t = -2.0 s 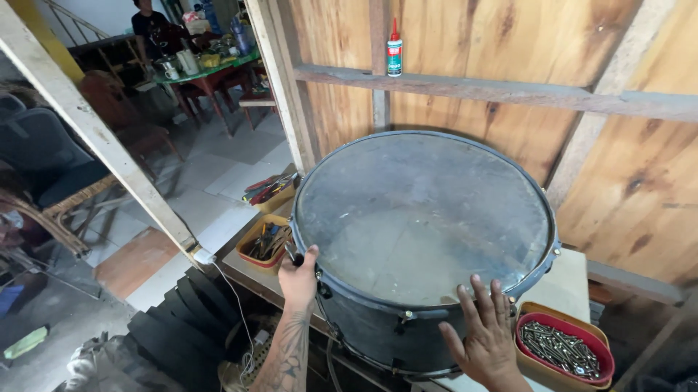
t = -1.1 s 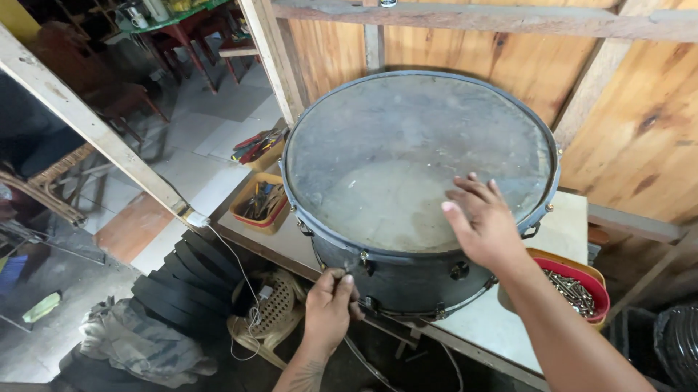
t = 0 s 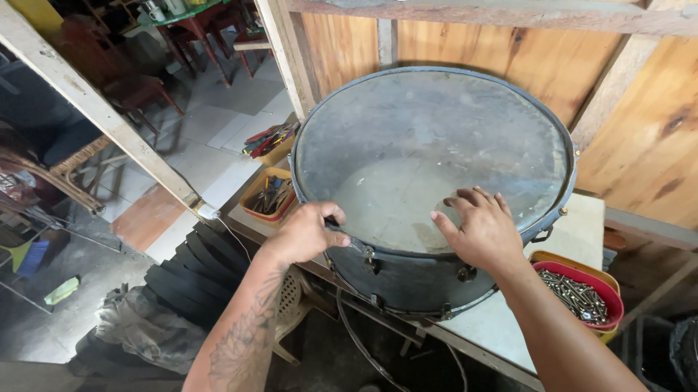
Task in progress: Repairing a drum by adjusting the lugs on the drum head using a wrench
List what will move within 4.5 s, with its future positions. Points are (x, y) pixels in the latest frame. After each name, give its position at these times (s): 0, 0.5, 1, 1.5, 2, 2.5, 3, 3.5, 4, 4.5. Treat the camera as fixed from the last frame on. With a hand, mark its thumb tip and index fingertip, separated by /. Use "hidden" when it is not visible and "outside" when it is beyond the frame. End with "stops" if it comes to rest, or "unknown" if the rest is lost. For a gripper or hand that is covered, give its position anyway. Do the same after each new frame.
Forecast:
large dark gray drum: (431, 185) (431, 185) (431, 185) (431, 185) (431, 185) (431, 185) (431, 185) (402, 185) (403, 184) (412, 184)
steel open-end wrench: (347, 237) (345, 246) (328, 269) (277, 215) (287, 201) (283, 200) (282, 198) (279, 207) (309, 240) (279, 171)
left hand: (346, 247)/(342, 230) (343, 253)/(332, 237) (322, 280)/(324, 266) (293, 212)/(290, 212) (309, 199)/(290, 199) (306, 200)/(289, 201) (306, 194)/(293, 199) (302, 202)/(289, 204) (341, 234)/(305, 239) (297, 169)/(284, 175)
right hand: (435, 212)/(446, 203) (434, 218)/(446, 205) (433, 217)/(445, 203) (431, 214)/(443, 203) (489, 204)/(504, 194) (535, 171)/(558, 164) (542, 157)/(557, 156) (542, 148)/(554, 148) (562, 170)/(556, 170) (530, 219)/(573, 218)

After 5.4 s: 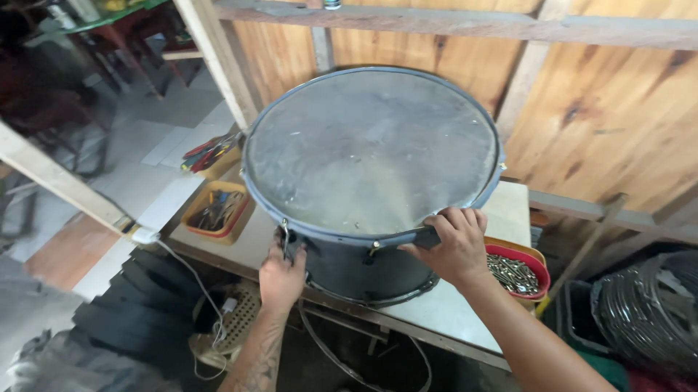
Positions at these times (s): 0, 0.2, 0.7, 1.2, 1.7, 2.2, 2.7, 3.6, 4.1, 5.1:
steel open-end wrench: (287, 242) (279, 268) (380, 279) (396, 262) (395, 269) (388, 276) (338, 241) (357, 269) (387, 269) (335, 240)
left hand: (305, 243)/(284, 243) (293, 266)/(284, 262) (375, 260)/(383, 261) (384, 248)/(391, 254) (386, 249)/(394, 253) (381, 257)/(390, 259) (338, 251)/(331, 234) (365, 271)/(361, 268) (382, 255)/(384, 253) (331, 240)/(333, 232)
right hand: (404, 243)/(427, 224) (399, 245)/(411, 224) (411, 246)/(416, 221) (432, 248)/(419, 220) (432, 251)/(419, 221) (426, 250)/(418, 223) (423, 246)/(417, 220) (415, 243)/(414, 220) (423, 248)/(414, 219) (423, 249)/(413, 222)

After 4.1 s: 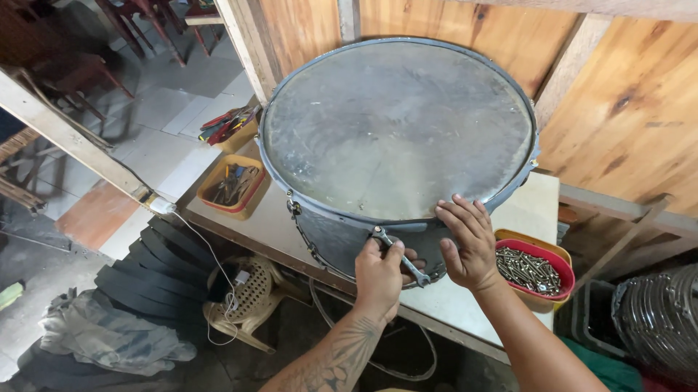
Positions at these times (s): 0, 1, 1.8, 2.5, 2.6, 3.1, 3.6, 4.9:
steel open-end wrench: (401, 257) (350, 224) (378, 258) (410, 238) (413, 236) (397, 257) (385, 261) (287, 264)
left hand: (398, 242)/(399, 241) (345, 224)/(348, 215) (383, 257)/(380, 246) (399, 231)/(404, 233) (401, 228)/(406, 231) (395, 240)/(394, 249) (389, 250)/(386, 251) (275, 258)/(268, 270)

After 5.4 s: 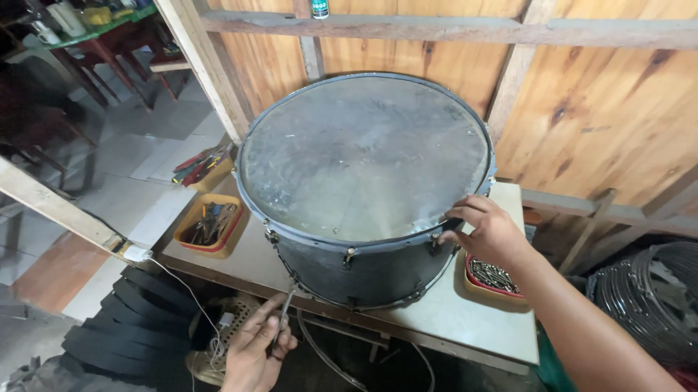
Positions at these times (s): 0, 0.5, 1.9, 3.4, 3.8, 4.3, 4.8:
large dark gray drum: (363, 185) (359, 197) (364, 189) (361, 190) (353, 194) (369, 182) (375, 179)
steel open-end wrench: (284, 314) (325, 305) (392, 274) (316, 285) (288, 276) (258, 254) (239, 219)
left hand: (275, 317)/(282, 296) (319, 306)/(326, 290) (380, 259)/(379, 267) (317, 291)/(321, 294) (293, 286)/(292, 291) (254, 249)/(262, 248) (256, 214)/(254, 211)
right hand: (439, 240)/(444, 216) (381, 266)/(401, 244) (413, 251)/(411, 225) (440, 220)/(445, 208) (404, 250)/(417, 238) (411, 231)/(408, 224) (414, 252)/(462, 221)

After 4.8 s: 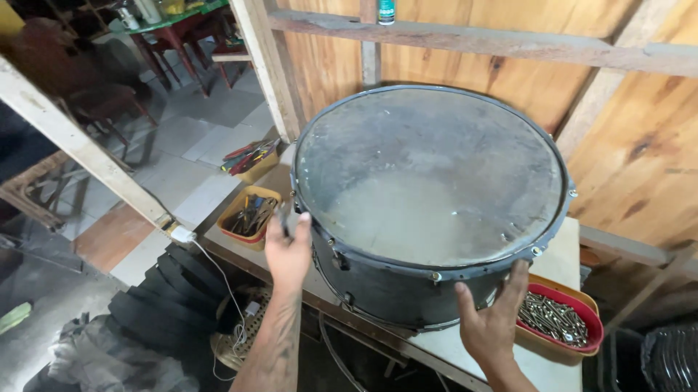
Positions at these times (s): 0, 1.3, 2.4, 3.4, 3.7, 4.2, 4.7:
large dark gray drum: (430, 203) (435, 217) (435, 217) (435, 217) (433, 217) (421, 204) (424, 203)
steel open-end wrench: (286, 223) (375, 319) (338, 260) (337, 256) (349, 274) (399, 329) (369, 294)
left hand: (302, 221)/(300, 217) (393, 321)/(390, 318) (338, 269)/(324, 259) (351, 263)/(342, 232) (364, 282)/(358, 254) (402, 323)/(408, 320) (366, 282)/(364, 281)
right hand: (462, 286)/(520, 261) (552, 225)/(576, 209) (415, 306)/(420, 284) (412, 307)/(423, 276) (440, 307)/(446, 282) (501, 219)/(508, 237) (417, 233)/(427, 222)

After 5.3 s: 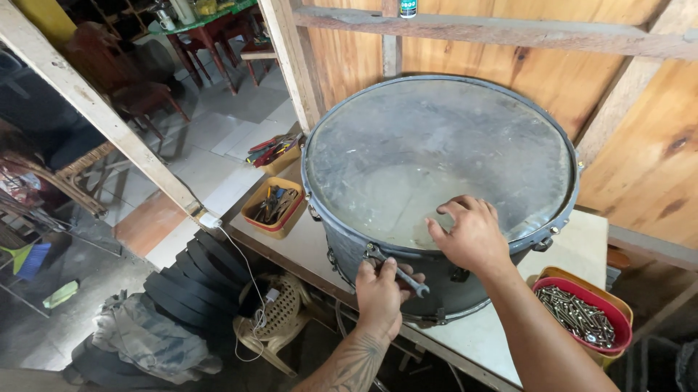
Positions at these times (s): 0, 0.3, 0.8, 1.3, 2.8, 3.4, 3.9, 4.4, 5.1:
steel open-end wrench: (398, 271) (391, 274) (402, 262) (365, 275) (313, 220) (323, 219) (307, 260) (318, 243) (357, 254)
left hand: (390, 259)/(389, 265) (383, 261)/(382, 266) (391, 251)/(393, 252) (370, 282)/(370, 272) (323, 215)/(322, 211) (334, 214)/(321, 208) (303, 248)/(300, 256) (333, 246)/(331, 235) (359, 261)/(360, 238)
right hand: (430, 222)/(440, 213) (430, 222)/(441, 213) (431, 223)/(441, 214) (430, 222)/(441, 213) (430, 225)/(435, 204) (429, 225)/(437, 207) (429, 227)/(438, 209) (433, 235)/(437, 231) (444, 278)/(448, 260)

